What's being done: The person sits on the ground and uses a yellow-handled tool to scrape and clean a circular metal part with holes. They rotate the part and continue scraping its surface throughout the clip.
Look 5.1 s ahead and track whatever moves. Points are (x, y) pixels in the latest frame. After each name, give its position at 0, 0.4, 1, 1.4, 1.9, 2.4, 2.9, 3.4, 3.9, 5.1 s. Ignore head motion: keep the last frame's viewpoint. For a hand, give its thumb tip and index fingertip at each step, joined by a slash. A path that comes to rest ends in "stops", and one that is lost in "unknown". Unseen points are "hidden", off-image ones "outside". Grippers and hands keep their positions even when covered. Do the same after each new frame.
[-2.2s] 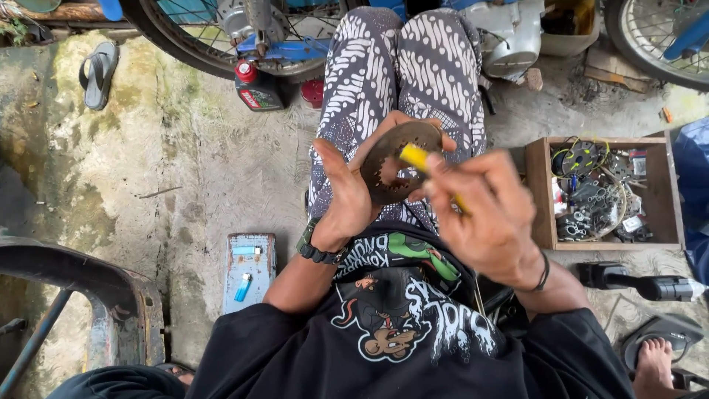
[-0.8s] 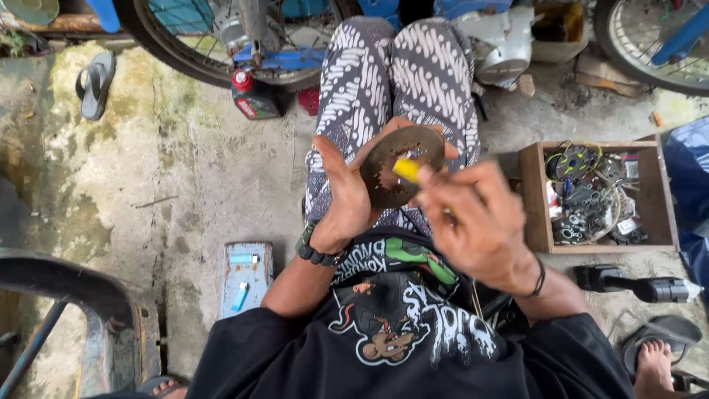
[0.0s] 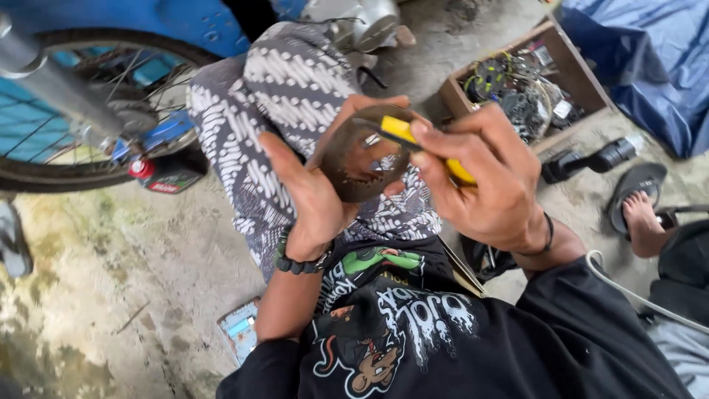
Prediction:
round toothed metal clutch plate: (368, 153) (351, 68) (335, 56) (311, 86) (326, 137) (310, 166) (308, 180) (307, 181) (271, 201) (233, 208)
yellow and black utility knife: (422, 144) (362, 87) (357, 60) (341, 67) (349, 141) (340, 175) (341, 182) (346, 168) (356, 81) hidden
left hand: (265, 137)/(403, 109) (275, 35)/(366, 26) (281, 29)/(356, 17) (255, 63)/(330, 39) (275, 125)/(347, 86) (261, 151)/(330, 112) (264, 166)/(323, 127) (269, 174)/(322, 132) (219, 197)/(280, 149) (181, 229)/(220, 162)
right hand: (417, 158)/(421, 136) (379, 104)/(380, 76) (365, 87)/(358, 56) (341, 107)/(331, 79) (358, 150)/(349, 131) (343, 181)/(338, 155) (342, 190)/(338, 161) (346, 192)/(343, 170) (332, 102)/(346, 72) unknown

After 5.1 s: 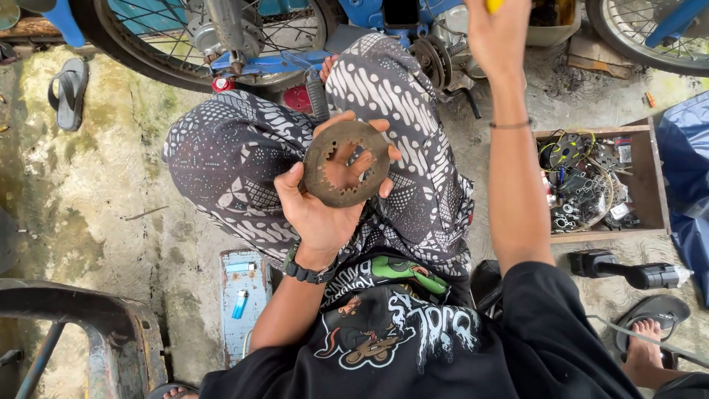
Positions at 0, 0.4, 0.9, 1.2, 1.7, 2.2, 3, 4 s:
round toothed metal clutch plate: (346, 163) (358, 161) (361, 157) (368, 164) (369, 171) (376, 177) (378, 185) (380, 188)
yellow and black utility knife: hidden (471, 108) (437, 132) (443, 149) (464, 187) (418, 181) (409, 194) (410, 191)
left hand: (299, 160)/(352, 117) (308, 159)/(358, 111) (314, 157)/(363, 111) (323, 164)/(369, 115) (318, 177)/(367, 119) (329, 177)/(393, 129) (339, 181)/(401, 133) (339, 185)/(405, 146)

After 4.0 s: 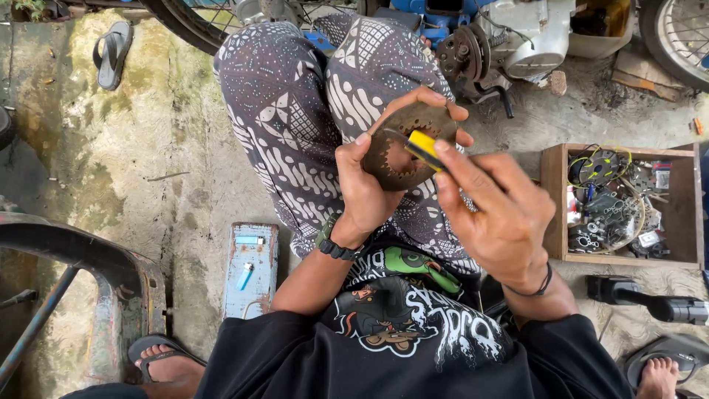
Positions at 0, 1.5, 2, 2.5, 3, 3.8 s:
yellow and black utility knife: (438, 158) (451, 153) (440, 167) (434, 175) (439, 169) (444, 168)
left hand: (367, 134)/(439, 106) (341, 179)/(440, 112) (337, 181)/(437, 115) (332, 176)/(432, 113) stops
right hand: (445, 171)/(444, 146) (449, 173)/(449, 146) (433, 186)/(440, 158) (431, 189)/(436, 159) (436, 183)/(437, 155) (441, 179)/(442, 154)

